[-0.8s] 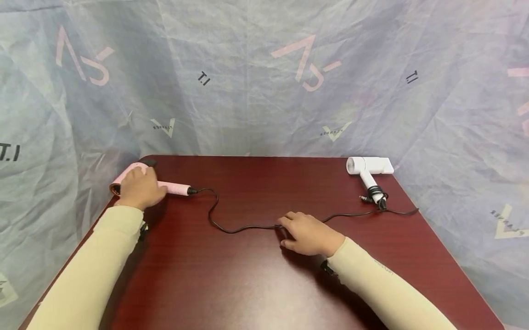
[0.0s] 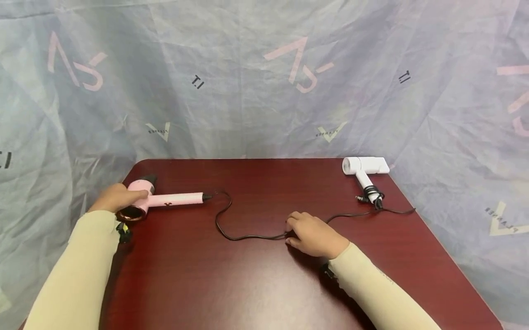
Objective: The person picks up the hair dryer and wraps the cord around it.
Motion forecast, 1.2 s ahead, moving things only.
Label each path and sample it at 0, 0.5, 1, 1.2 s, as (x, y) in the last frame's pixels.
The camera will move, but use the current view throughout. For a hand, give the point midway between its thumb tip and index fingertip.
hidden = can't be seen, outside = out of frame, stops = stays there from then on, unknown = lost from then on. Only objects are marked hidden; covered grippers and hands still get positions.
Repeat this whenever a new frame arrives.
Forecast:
pink hair dryer with black cord: (155, 200) (160, 207) (185, 186) (197, 176)
left hand: (138, 197) (152, 209) (169, 181) (179, 169)
right hand: (288, 236) (289, 236) (288, 203) (292, 183)

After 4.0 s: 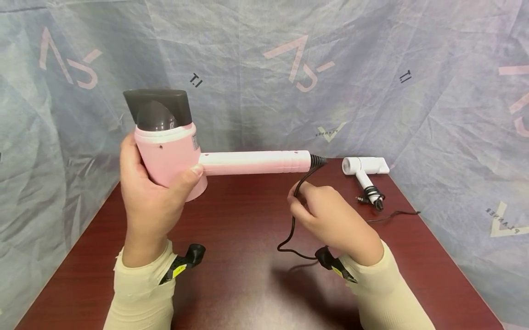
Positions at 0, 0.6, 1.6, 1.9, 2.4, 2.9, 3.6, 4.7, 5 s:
pink hair dryer with black cord: (200, 159) (206, 161) (190, 150) (193, 153) (204, 161) (204, 162) (205, 167) (203, 181) (203, 179)
left hand: (178, 146) (184, 146) (166, 134) (172, 134) (186, 137) (186, 139) (186, 145) (186, 153) (185, 151)
right hand: (295, 203) (299, 217) (271, 191) (269, 203) (283, 212) (285, 208) (283, 203) (290, 204) (293, 198)

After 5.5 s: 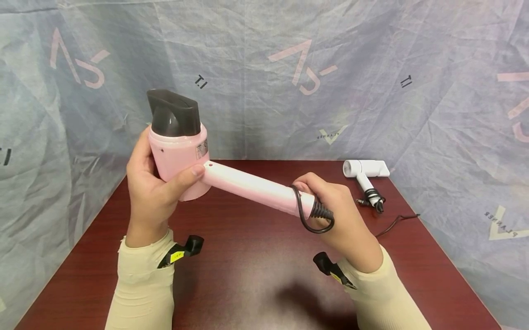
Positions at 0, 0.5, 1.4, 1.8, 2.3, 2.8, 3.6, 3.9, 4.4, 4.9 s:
pink hair dryer with black cord: (209, 170) (208, 165) (201, 155) (196, 150) (189, 148) (181, 143) (170, 139) (186, 147) (205, 156) (212, 163)
left hand: (190, 144) (187, 141) (179, 133) (172, 130) (165, 129) (150, 126) (139, 128) (164, 130) (188, 136) (195, 142)
right hand: (296, 193) (300, 192) (285, 197) (285, 196) (287, 193) (291, 191) (278, 209) (281, 210) (296, 196) (309, 188)

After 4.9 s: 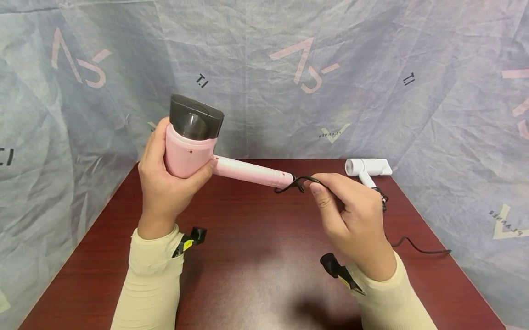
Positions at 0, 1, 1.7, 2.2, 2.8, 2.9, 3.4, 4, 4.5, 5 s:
pink hair dryer with black cord: (213, 160) (226, 183) (226, 198) (222, 192) (198, 162) (198, 159) (193, 156) (191, 155) (183, 150) (179, 150)
left hand: (197, 139) (214, 159) (209, 171) (197, 167) (168, 140) (165, 138) (159, 134) (155, 135) (147, 134) (144, 132)
right hand: (310, 185) (321, 178) (315, 179) (302, 181) (297, 194) (292, 194) (288, 200) (295, 208) (292, 213) (288, 219)

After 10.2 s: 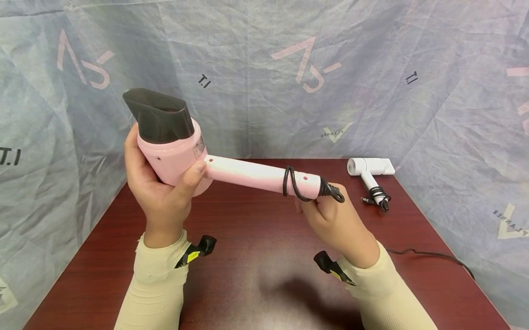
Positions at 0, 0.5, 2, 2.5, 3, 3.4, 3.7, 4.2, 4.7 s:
pink hair dryer with black cord: (207, 162) (205, 160) (196, 152) (202, 153) (216, 157) (221, 160) (225, 163) (229, 168) (227, 174)
left hand: (177, 137) (174, 136) (164, 130) (174, 132) (193, 136) (199, 138) (204, 141) (204, 147) (204, 154)
right hand: (301, 200) (290, 196) (282, 200) (285, 202) (290, 198) (292, 196) (293, 196) (296, 195) (293, 198)

